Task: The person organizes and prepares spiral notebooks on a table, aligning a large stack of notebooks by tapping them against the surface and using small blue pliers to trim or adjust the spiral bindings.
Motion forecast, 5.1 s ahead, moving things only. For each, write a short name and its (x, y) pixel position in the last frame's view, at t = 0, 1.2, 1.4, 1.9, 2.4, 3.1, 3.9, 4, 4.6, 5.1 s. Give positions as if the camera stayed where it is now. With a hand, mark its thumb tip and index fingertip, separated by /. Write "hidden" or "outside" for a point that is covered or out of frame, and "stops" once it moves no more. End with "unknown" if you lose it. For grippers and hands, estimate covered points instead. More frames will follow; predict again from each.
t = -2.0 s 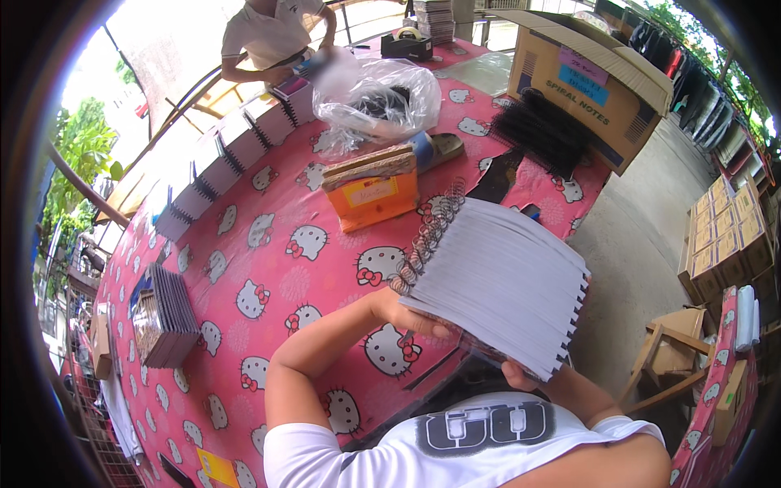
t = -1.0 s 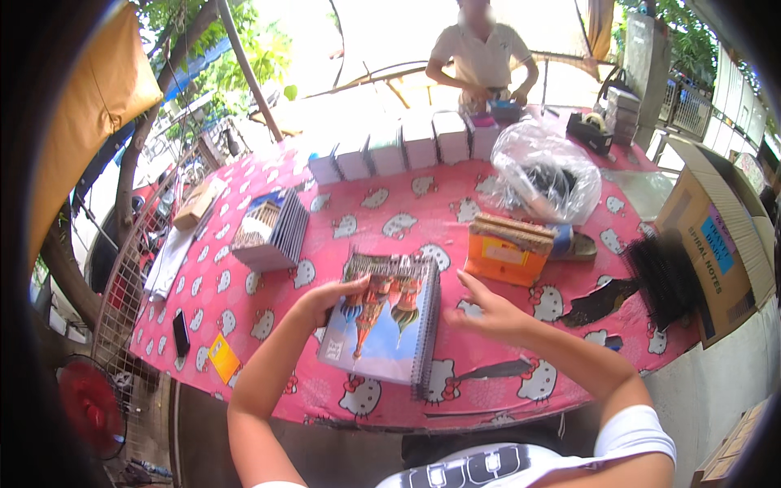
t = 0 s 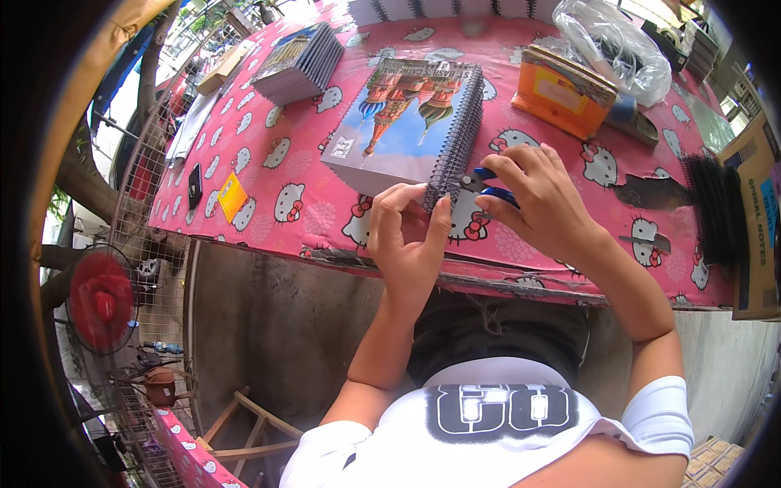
small blue pliers: (486, 184) (471, 186) (477, 189) (475, 193) (471, 200) (472, 201) (475, 207) (475, 210) (480, 213) (522, 188)
bunch of black spiral coil offcuts: hidden hidden hidden hidden (407, 217) (420, 223) (422, 229) (424, 227) (420, 230) (426, 241)
left hand: (445, 205)/(421, 190) (438, 205)/(421, 208) (438, 203)/(418, 199) (438, 204)/(416, 195) (434, 207)/(412, 196) (439, 215)/(417, 203) (445, 223)/(420, 212) (447, 223)/(420, 210) (444, 229)/(416, 216) (449, 240)/(430, 228)
right hand: (484, 204)/(492, 166) (472, 204)/(499, 165) (475, 210)/(507, 182) (476, 214)/(505, 185) (477, 223)/(503, 196) (475, 215)/(501, 191) (479, 221)/(505, 194) (478, 228)/(502, 203) (484, 231)/(508, 204) (511, 202)/(526, 198)

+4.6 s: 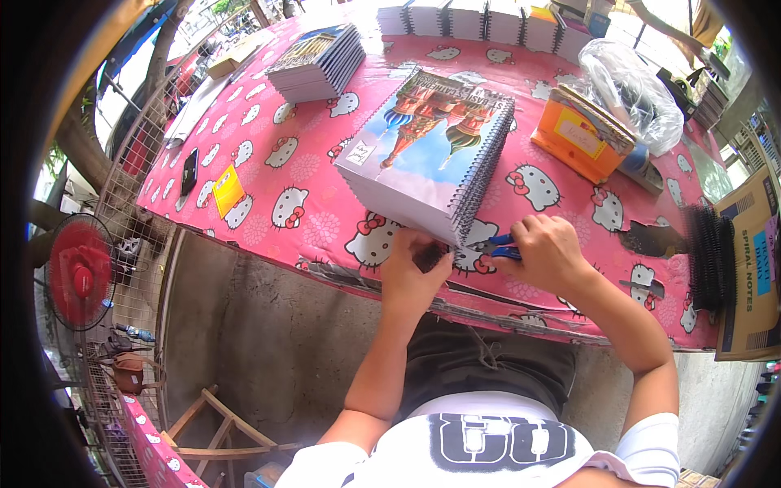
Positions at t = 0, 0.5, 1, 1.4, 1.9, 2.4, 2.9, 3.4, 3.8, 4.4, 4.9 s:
small blue pliers: (497, 246) (534, 229) (563, 198) (567, 225) (559, 200) (513, 248) (502, 238) (503, 227) (506, 232) stops
bunch of black spiral coil offcuts: (427, 255) (434, 268) (636, 95) (646, 108) hidden hidden hidden hidden hidden hidden hidden
left hand: (452, 256)/(425, 240) (458, 269)/(439, 254) (648, 85)/(643, 87) (656, 95)/(642, 91) (559, 73)/(543, 57) (513, 167)/(507, 116) (507, 176)/(510, 151) (507, 195)/(487, 183) (503, 201)/(478, 196) (511, 209)/(473, 198) (515, 196)/(483, 191)
right hand: (491, 263)/(519, 239) (524, 238)/(535, 234) (577, 171)/(540, 198) (572, 169)/(537, 195) (565, 167)/(527, 197) (518, 259)/(517, 231) (499, 229)/(490, 236) (492, 238)/(493, 221) (498, 252)/(504, 212) (496, 252)/(499, 208) (498, 253)/(501, 225)

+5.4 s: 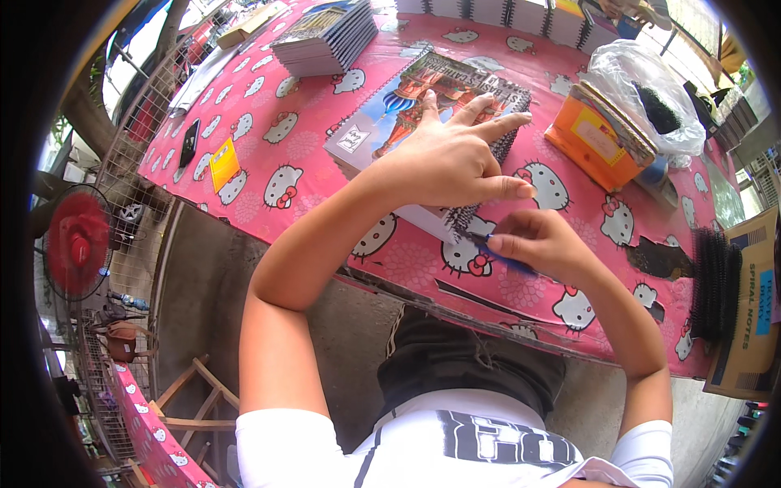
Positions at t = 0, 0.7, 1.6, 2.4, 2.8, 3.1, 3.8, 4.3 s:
small blue pliers: (498, 249) (499, 241) (481, 241) (494, 239) (506, 253) (495, 241) (512, 240) (603, 264)
left hand: (520, 198)/(491, 187) (515, 198)/(488, 181) (513, 193)/(488, 171) (508, 195)/(485, 176) (506, 192)/(492, 179) (505, 195)/(487, 177) (404, 77)/(403, 48) (332, 163)/(370, 161)
right hand: (492, 249)/(501, 235) (494, 259)/(505, 226) (490, 250)/(502, 234) (496, 258)/(504, 225) (485, 244)/(505, 242) (498, 257)/(501, 220) (513, 252)/(532, 235) (526, 335)/(539, 275)

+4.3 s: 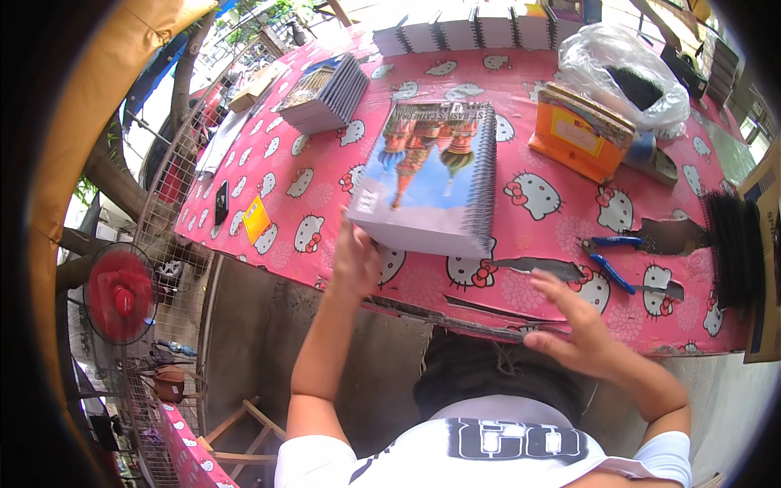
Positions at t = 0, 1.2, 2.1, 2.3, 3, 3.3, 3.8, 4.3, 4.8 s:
stack of spiral notebooks with cathedral cover: (426, 174) (409, 157) (390, 153) stops
small blue pliers: (605, 255) (605, 255) (448, 190) (447, 192) (458, 197) (469, 204) (470, 207) (461, 210) (460, 219)
left hand: (345, 209)/(379, 201) (321, 171)/(348, 164) (418, 216)/(401, 206) (418, 215)/(404, 207) (413, 210)/(395, 206) (417, 218)/(395, 211) (414, 221)/(395, 213) (422, 224)/(403, 216) (425, 229)/(403, 221)
right hand: (534, 336)/(539, 277) (558, 180)/(556, 141) (450, 211)/(446, 175) (450, 211)/(446, 174) (452, 213)/(480, 181) (465, 221)/(492, 192) (460, 221)/(490, 195) (454, 221)/(484, 194) (458, 234)/(485, 211)

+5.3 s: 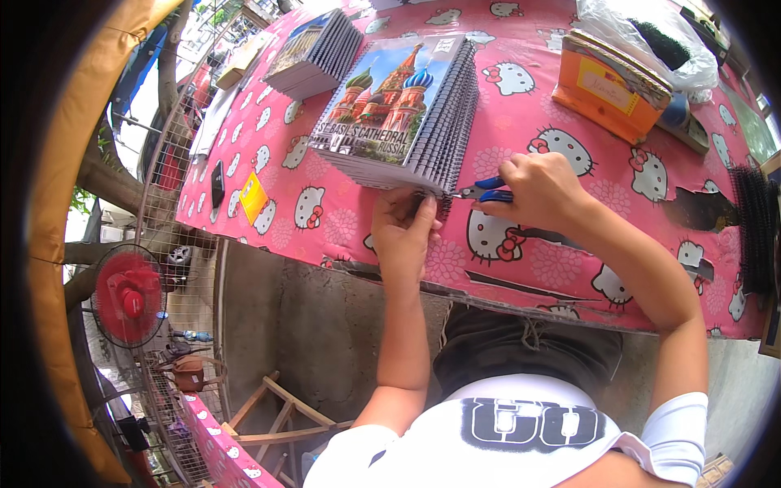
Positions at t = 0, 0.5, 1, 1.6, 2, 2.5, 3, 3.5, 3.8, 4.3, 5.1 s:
small blue pliers: (486, 190) (492, 183) (482, 183) (597, 159) (575, 166) (586, 174) (471, 171) (481, 174) (482, 188) (480, 173) (486, 191)
bunch of black spiral coil offcuts: (411, 206) (414, 213) (424, 219) (476, 244) (625, 9) hidden hidden hidden hidden hidden hidden
left hand: (437, 199)/(410, 189) (438, 205)/(412, 193) (447, 214)/(420, 197) (468, 218)/(489, 218) outside/(628, 2) (566, 45)/outside (456, 100)/(468, 73) (457, 125)/(476, 86) (458, 129)/(480, 85) (446, 132)/(475, 94) (445, 143)/(472, 115)
right hand: (486, 206)/(516, 180) (487, 198)/(515, 169) (481, 197)/(507, 167) (607, 117)/(576, 163) (580, 125)/(553, 172) (587, 147)/(567, 165) (478, 188)/(476, 145) (483, 192)/(482, 157) (475, 178)/(480, 177) (482, 188)/(481, 156) (480, 185)/(488, 178)

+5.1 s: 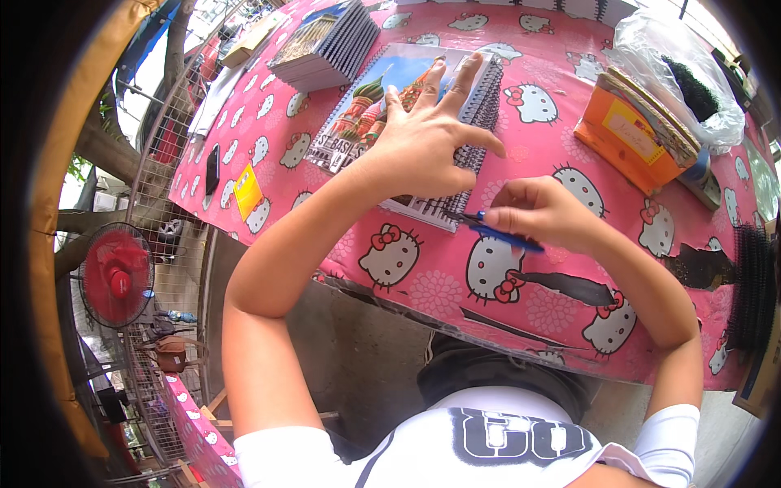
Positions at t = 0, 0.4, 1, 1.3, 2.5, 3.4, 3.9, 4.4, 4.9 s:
small blue pliers: (493, 228) (489, 213) (492, 220) (496, 218) (502, 216) (496, 222) (486, 218) (471, 225) (600, 229)
left hand: (456, 171)/(490, 143) (481, 164)/(483, 155) (475, 176)/(456, 176) (476, 178)/(459, 175) (425, 207)/(449, 202) (427, 203)/(445, 198) (430, 210)/(454, 198) (434, 211)/(456, 194) (280, 210)/(283, 195)
right hand: (488, 224)/(496, 212) (494, 229)/(499, 190) (494, 234)/(503, 195) (501, 234)/(509, 199) (507, 237)/(512, 202) (503, 239)/(504, 202) (490, 233)/(509, 214) (482, 226)/(503, 218) (594, 249)/(608, 200)

